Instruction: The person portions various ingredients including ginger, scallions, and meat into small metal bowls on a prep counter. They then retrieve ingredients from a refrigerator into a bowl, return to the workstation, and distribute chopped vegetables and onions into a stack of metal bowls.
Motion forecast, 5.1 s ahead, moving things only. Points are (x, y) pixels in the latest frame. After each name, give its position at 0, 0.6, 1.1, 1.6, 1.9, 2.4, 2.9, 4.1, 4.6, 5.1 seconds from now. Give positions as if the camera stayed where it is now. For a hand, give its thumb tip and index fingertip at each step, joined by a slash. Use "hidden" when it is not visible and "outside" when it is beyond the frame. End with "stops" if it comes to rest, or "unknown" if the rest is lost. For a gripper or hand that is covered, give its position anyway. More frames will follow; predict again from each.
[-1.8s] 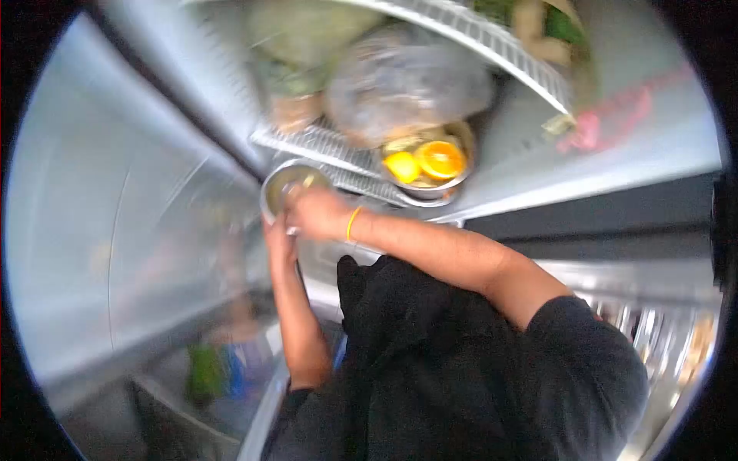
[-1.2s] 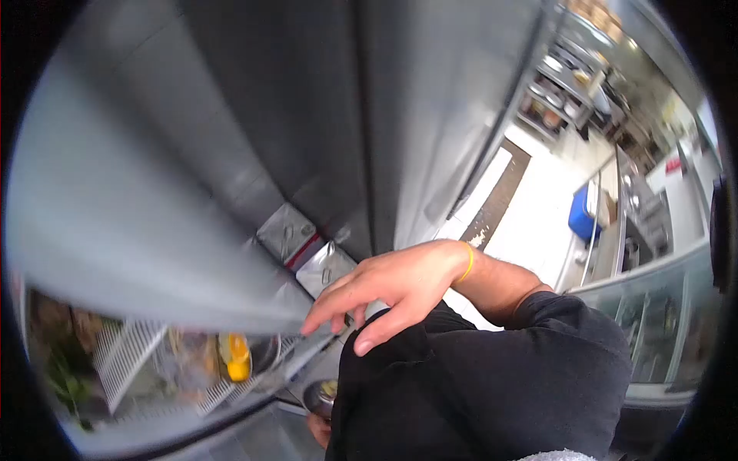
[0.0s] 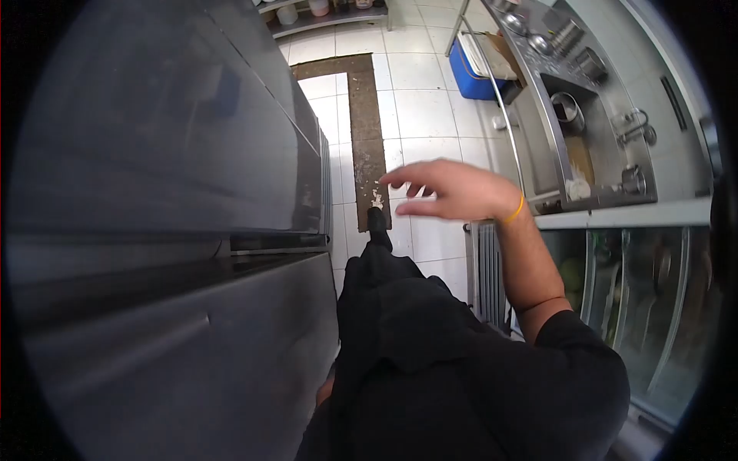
shallow steel mixing bowl: hidden hidden hidden hidden hidden hidden hidden (91, 126) (85, 101) (83, 89)
left hand: (332, 369)/(332, 368) (298, 263)/(299, 265) (289, 117)/(290, 121) (288, 84)/(290, 88) (277, 80)/(279, 83) (224, 81)/(227, 83) (180, 97)/(183, 97) (91, 131)/(94, 132) (82, 107)/(84, 106) (80, 100)/(84, 101)
right hand: (403, 207)/(388, 180) (470, 203)/(470, 206) (435, 74)/(430, 76) outside (279, 11)/(281, 11) (272, 21)/(277, 22) (152, 66)/(153, 67) (107, 103)/(109, 103) (86, 93)/(85, 92) (86, 90)/(86, 88)

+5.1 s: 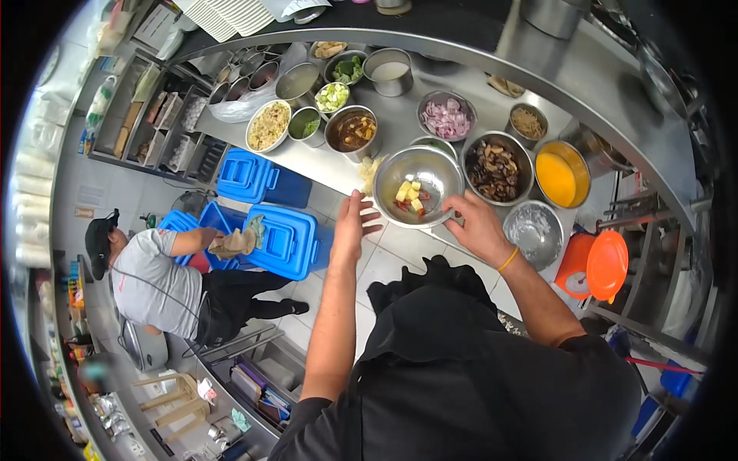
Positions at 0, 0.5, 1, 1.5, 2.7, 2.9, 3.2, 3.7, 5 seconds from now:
shallow steel mixing bowl: (419, 187) (385, 101) (376, 111) stops
steel pot of brown sauce: (352, 131) (349, 136) (333, 143) (323, 138) stops
steel cup of red onion chunks: hidden hidden hidden outside outside outside (534, 4) outside hidden
steel cup of green leaves: hidden hidden hidden outside (547, 30) hidden hidden hidden hidden
left hand: (355, 191)/(367, 195) (328, 146)/(328, 153) (311, 153)/(312, 165) (301, 101)/(293, 112) (569, 34)/outside (574, 65)/outside (576, 79)/outside (569, 74)/outside (575, 52)/outside
right hand: (449, 225)/(449, 212) (400, 135)/(405, 127) (380, 142)/(384, 134) (485, 1)/(486, 9) unknown

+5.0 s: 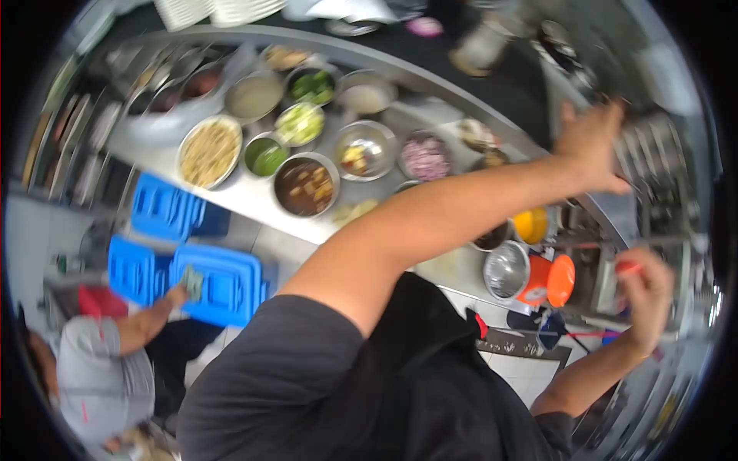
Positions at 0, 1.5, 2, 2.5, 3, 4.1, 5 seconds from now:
steel cup of bell pepper chunks: (666, 150) (696, 175) hidden hidden (689, 178) (693, 192) (701, 216)
nested stack of steel cups: (641, 152) (667, 180) (669, 222) (665, 224) (669, 194) (670, 208) (679, 230)
steel cup of red onion chunks: hidden (652, 192) (649, 229) (652, 232) (654, 206) (655, 222) (663, 244)
steel cup of green leaves: hidden hidden hidden hidden hidden (626, 226) (639, 244)
handful of bell pepper chunks: (627, 269) (383, 160) stops
left hand: (622, 193)/(611, 101) (624, 203)/(632, 112) (608, 226)/(636, 147) (615, 225)/(639, 144) (630, 206)/(633, 113) (631, 209)/(640, 134) (646, 225)/(657, 159)
right hand: (619, 267)/(616, 257) (681, 188)/(693, 190) (693, 246)/(697, 273) (669, 226)/(681, 242) (638, 187)/(671, 173) (618, 217)/(654, 184) (607, 223)/(662, 215)

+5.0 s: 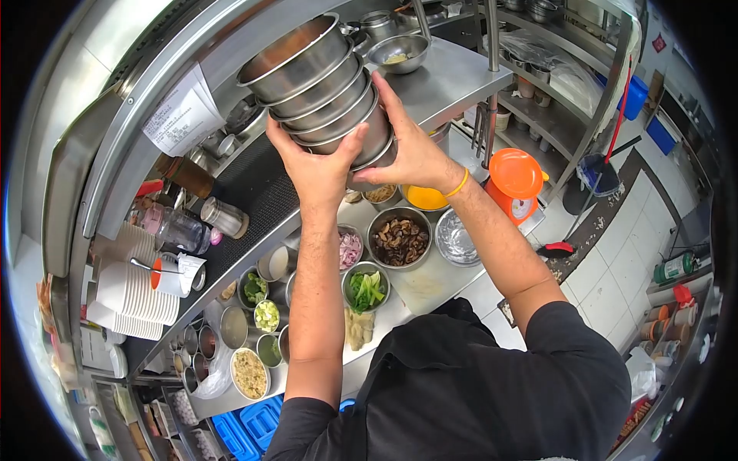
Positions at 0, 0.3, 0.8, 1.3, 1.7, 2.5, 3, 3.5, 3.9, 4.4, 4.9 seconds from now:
steel cup of bell pepper chunks: (294, 60) (298, 67) (215, 103) (185, 124) (256, 66) (299, 81) (290, 74) (316, 94) (306, 94) (346, 33) (398, 43)
nested stack of steel cups: (323, 104) (329, 113) (286, 120) (231, 165) (292, 121) (321, 129) (312, 116) (335, 148) (331, 146) (339, 117) (393, 105)
steel cup of red onion chunks: (344, 136) (351, 142) (341, 138) (247, 196) (303, 147) (333, 156) (326, 147) (333, 178) (334, 179) (343, 173) (269, 225)
steel cup of green leaves: (367, 157) (379, 159) (375, 138) (335, 136) (355, 147) (349, 161) (345, 171) (345, 179) (345, 186) (344, 195) (312, 242)
left hand: (364, 125)/(291, 101) (376, 136)/(287, 108) (341, 153)/(218, 149) (287, 168)/(181, 170) (347, 124)/(226, 118) (368, 146)/(272, 129) (330, 133)/(287, 115) (348, 173)/(297, 129) (360, 180)/(295, 128) (373, 188)/(299, 132) (307, 257)/(239, 223)
right hand: (361, 178)/(379, 73) (370, 184)/(386, 77) (367, 181)/(372, 85) (339, 173)/(322, 88) (352, 179)/(343, 84) (360, 165)/(351, 85) (335, 126)/(338, 82) (350, 174)/(358, 65) (328, 180)/(344, 61) (321, 161)/(383, 50) (378, 126)/(435, 50)

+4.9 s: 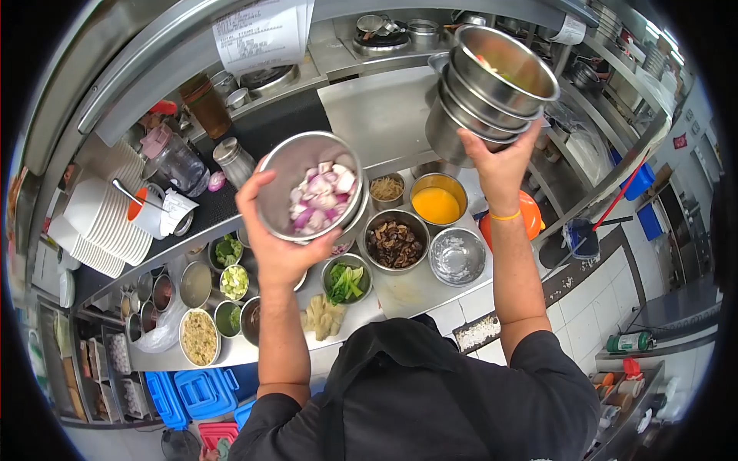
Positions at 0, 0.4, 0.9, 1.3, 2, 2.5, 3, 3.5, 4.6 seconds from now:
steel cup of bell pepper chunks: (504, 69) (419, 68) (392, 70) (392, 70) (392, 70) (392, 70) (392, 70) (402, 78) (407, 42)
nested stack of steel cups: (473, 119) (409, 115) (401, 117) (401, 117) (401, 117) (401, 117) (401, 117) (397, 129) (407, 86)
steel cup of red onion chunks: (310, 187) (314, 255) (327, 292) (315, 302) (299, 317) (299, 318) (315, 263) (375, 213) (410, 115)
steel cup of green leaves: (353, 219) hidden hidden hidden hidden hidden (338, 299) (387, 257) (413, 151)
left hand: (342, 234)/(274, 174) (332, 297)/(272, 253) (336, 325)/(287, 278) (319, 329)/(277, 301) (301, 337)/(261, 316) (302, 342)/(261, 318) (316, 298)/(276, 246) (378, 247)/(324, 184) (417, 131)/(354, 69)
right hand: (456, 131)/(524, 89) (393, 127)/(455, 76) (317, 306)/(307, 292) (306, 320)/(300, 319) (270, 271)/(267, 271) (276, 254)/(276, 252) (403, 136)/(470, 89) (388, 145)/(448, 89) (398, 105)/(437, 59)

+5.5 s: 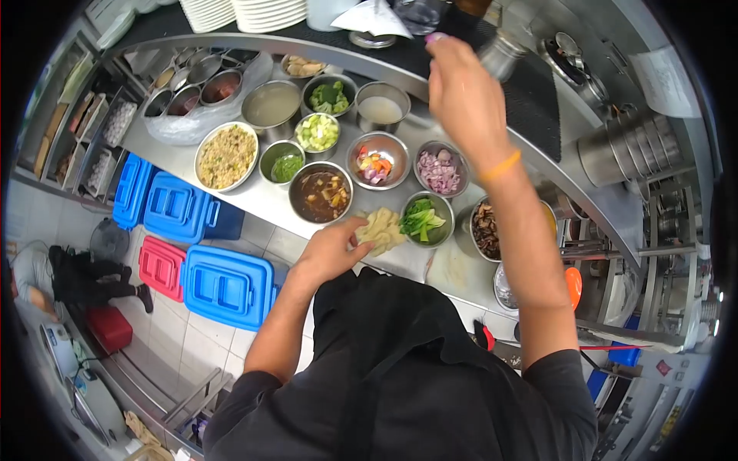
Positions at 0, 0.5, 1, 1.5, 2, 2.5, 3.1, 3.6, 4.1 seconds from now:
piece of red onion: (434, 40) (422, 39) (432, 83) (468, 337) (556, 389) hidden hidden hidden hidden
left hand: (369, 246)/(364, 224) (358, 266)/(355, 248) (385, 243)/(386, 224) (385, 241)/(374, 233) (380, 257)/(378, 229) (360, 299)/(354, 279) (353, 270)/(354, 261) (342, 272)/(345, 264) (370, 283)/(372, 275)
right hand: (440, 70)/(439, 53) (425, 44)/(438, 47) (442, 103)/(442, 87) (467, 338)/(462, 336) (552, 388)/(548, 387) (445, 352)/(441, 349) (436, 315)/(434, 309) (377, 248)/(380, 233) (413, 288)/(412, 274)

